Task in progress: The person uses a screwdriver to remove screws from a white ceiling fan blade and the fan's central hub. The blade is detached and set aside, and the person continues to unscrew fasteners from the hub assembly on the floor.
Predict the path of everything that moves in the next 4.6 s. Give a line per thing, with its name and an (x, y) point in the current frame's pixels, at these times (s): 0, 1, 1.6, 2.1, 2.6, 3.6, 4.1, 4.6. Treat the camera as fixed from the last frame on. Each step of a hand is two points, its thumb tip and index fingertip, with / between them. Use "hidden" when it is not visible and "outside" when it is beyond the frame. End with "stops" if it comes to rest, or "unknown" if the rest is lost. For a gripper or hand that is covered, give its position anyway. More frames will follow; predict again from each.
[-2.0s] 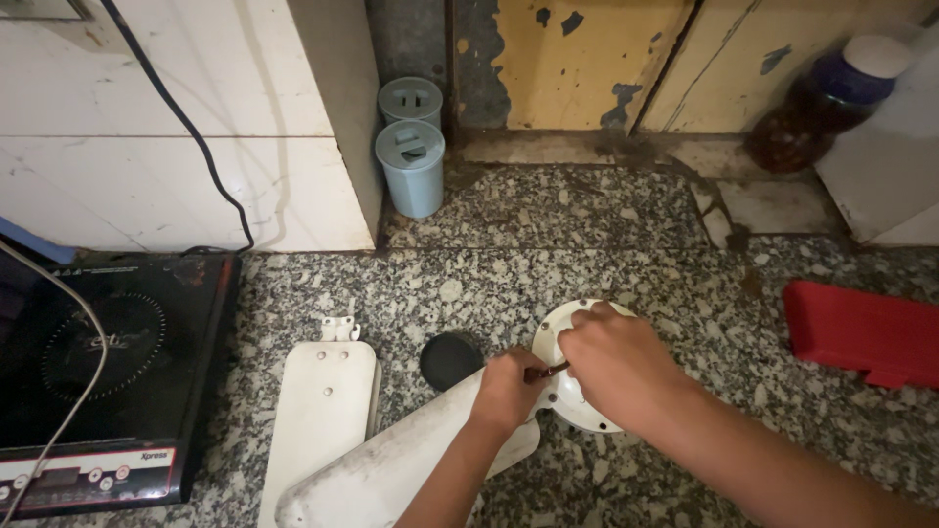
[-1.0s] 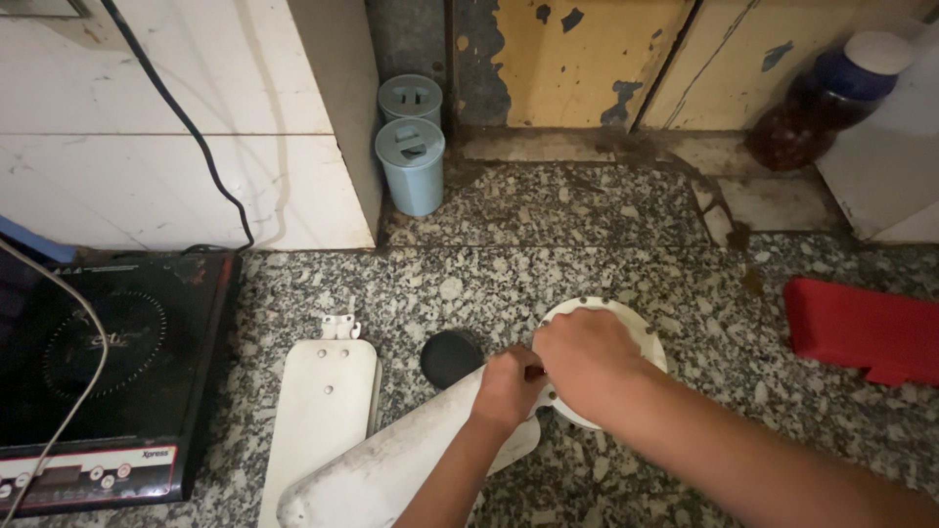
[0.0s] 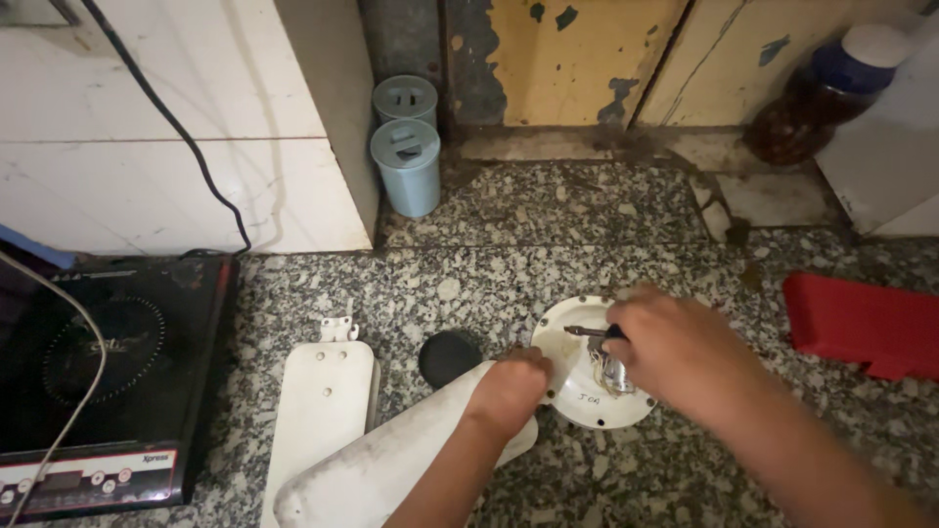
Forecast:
black-handled screwdriver: (605, 333) (566, 358) (567, 364) (571, 361) (567, 366) (610, 392) (591, 395) (589, 393)
smudged white ceiling fan blade: (401, 456) (415, 445) (420, 430) (410, 431) stops
left hand: (529, 386)/(537, 379) (537, 371)/(534, 358) (540, 378)/(539, 359) (542, 375)/(535, 363) (497, 341)/(495, 345) (493, 431)/(507, 423) (492, 433)/(499, 424) (493, 432)/(505, 429)
right hand: (610, 353)/(615, 336) (562, 382)/(571, 356) (563, 383)/(565, 368) (565, 383)/(572, 362) (565, 385)/(568, 369) (624, 409)/(620, 397) (605, 408)/(598, 387) (602, 409)/(596, 393)

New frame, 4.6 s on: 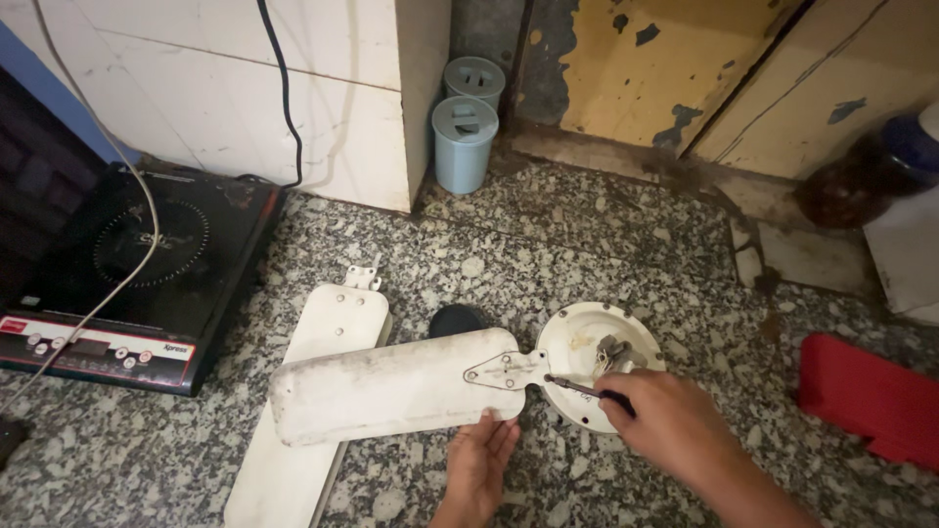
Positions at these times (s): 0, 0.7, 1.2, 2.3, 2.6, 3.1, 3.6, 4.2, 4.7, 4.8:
black-handled screwdriver: (593, 392) (552, 376) (546, 377) (569, 377) (575, 376) stops
right hand: (603, 408)/(599, 394) (579, 367)/(578, 365) (590, 382)/(585, 382) (596, 377)/(599, 377) (591, 391)/(590, 354) (584, 391)/(601, 382) (576, 391)/(590, 375) (587, 387)/(593, 373) (596, 378)/(595, 371) (594, 383)/(591, 368)

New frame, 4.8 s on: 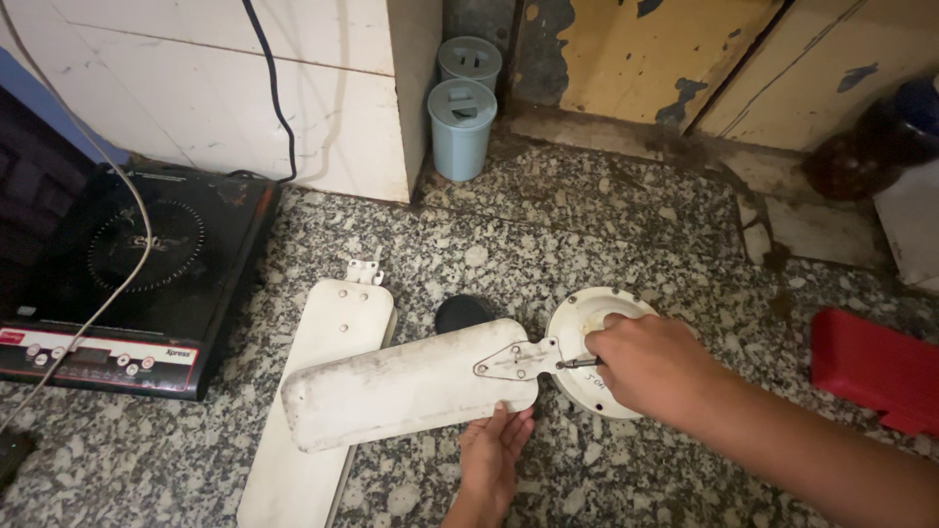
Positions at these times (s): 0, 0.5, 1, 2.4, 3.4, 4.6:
right hand: (607, 369)/(602, 354) (607, 364)/(601, 353) (607, 367)/(597, 355) (607, 373)/(626, 361) (597, 358)/(621, 359) (594, 367)/(604, 350)

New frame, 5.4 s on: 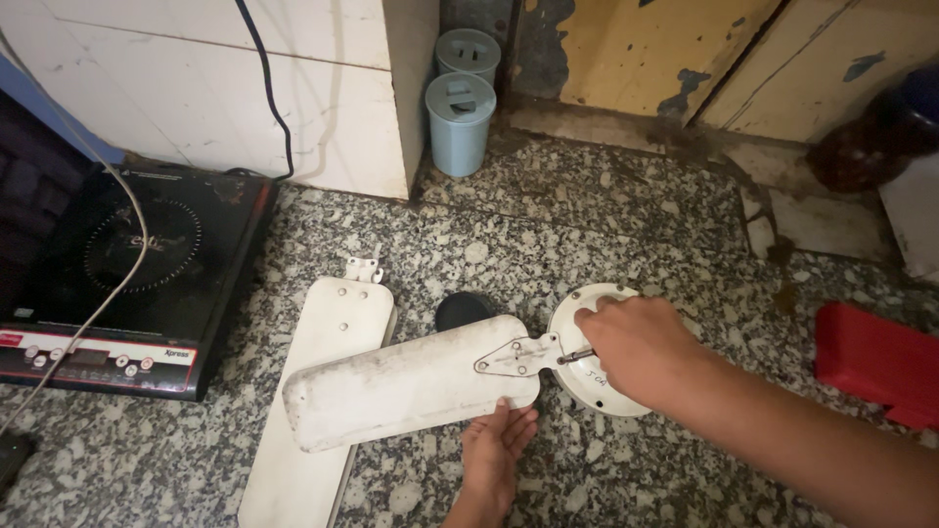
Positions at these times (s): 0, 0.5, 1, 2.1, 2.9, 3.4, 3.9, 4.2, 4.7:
black-handled screwdriver: (585, 353) (585, 356) (579, 358) (586, 358) (581, 359) (590, 355) (562, 351) (552, 350) (553, 350)
left hand: (503, 399)/(520, 408) (502, 399)/(519, 409) (502, 400)/(518, 408) (501, 400)/(517, 411) (500, 400)/(515, 408) (499, 400)/(516, 406) (497, 400)/(511, 402) (491, 396)/(507, 398) (491, 396)/(506, 394)
right hand: (602, 354)/(591, 324) (588, 372)/(609, 351) (593, 366)/(615, 353) (608, 372)/(617, 363) (591, 362)/(616, 352) (623, 346)/(596, 322) (558, 368)/(573, 348) (554, 368)/(571, 360) (558, 368)/(570, 356)

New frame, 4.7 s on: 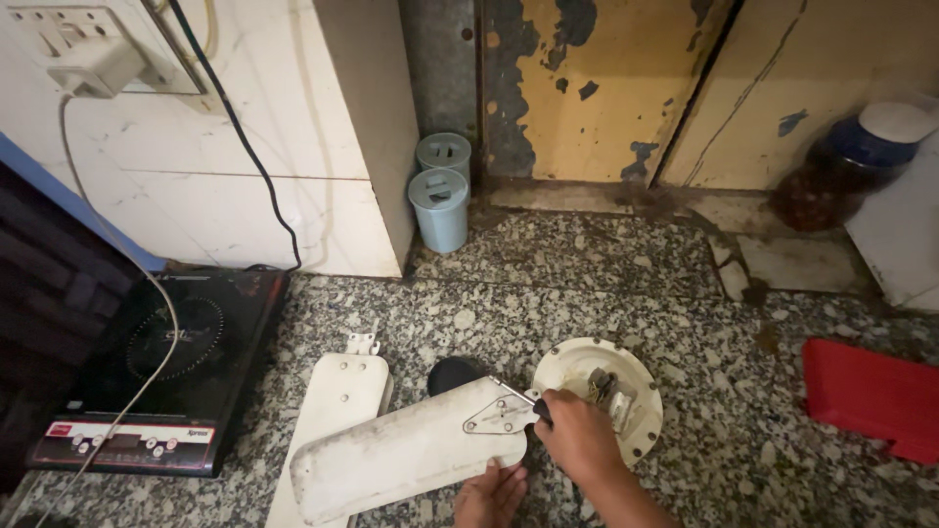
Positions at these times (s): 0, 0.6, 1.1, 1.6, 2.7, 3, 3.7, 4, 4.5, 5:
black-handled screwdriver: (533, 403) (585, 400) (576, 422) (561, 424) (558, 423) (560, 412) (579, 421) (584, 421) (585, 417) (579, 409)
smudged white ceiling fan blade: (412, 447) (382, 457) (331, 473) (331, 458) stops
left hand: (491, 456)/(507, 454) (467, 453)/(477, 445) (391, 444)/(407, 435) (379, 435)/(404, 423) (366, 372)/(362, 370) (477, 391)/(476, 394) (546, 427)/(549, 433) (551, 433)/(555, 444) (552, 437)/(557, 439) (546, 430)/(548, 427)
right hand: (538, 420)/(549, 408) (573, 429)/(570, 425) (561, 449)/(562, 443) (546, 453)/(548, 445) (548, 453)/(551, 445) (547, 443)/(551, 434) (561, 449)/(567, 440) (563, 451)/(570, 440) (565, 447)/(570, 436) (562, 434)/(559, 430)

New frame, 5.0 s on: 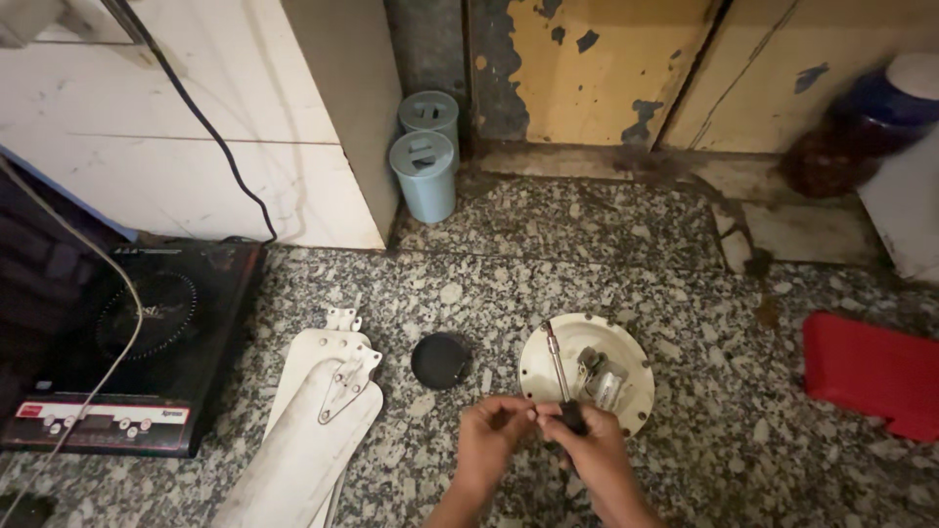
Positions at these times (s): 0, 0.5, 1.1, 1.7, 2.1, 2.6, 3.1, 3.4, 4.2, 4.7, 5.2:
black-handled screwdriver: (565, 392) (577, 394) (584, 401) (585, 398) (560, 396) (549, 390) (518, 393) (528, 393) (533, 386) (526, 387) hidden
left hand: (530, 413)/(532, 409) (523, 398)/(522, 397) (525, 391)/(524, 391) (533, 403)/(529, 391) (528, 401)/(528, 390) (531, 402)/(529, 389) (531, 402)/(529, 390) (525, 401)/(528, 389) (525, 399)/(528, 385) (528, 399)/(529, 385) (543, 391)/(537, 370)
right hand: (547, 418)/(543, 412) (567, 411)/(554, 414) (608, 415)/(585, 408) (600, 423)/(594, 387) (588, 416)/(571, 390) (594, 405)/(565, 387) (576, 406)/(554, 395) (570, 392)/(555, 389) (548, 398)/(554, 385) (549, 390)/(533, 368) (504, 371)/(532, 349)

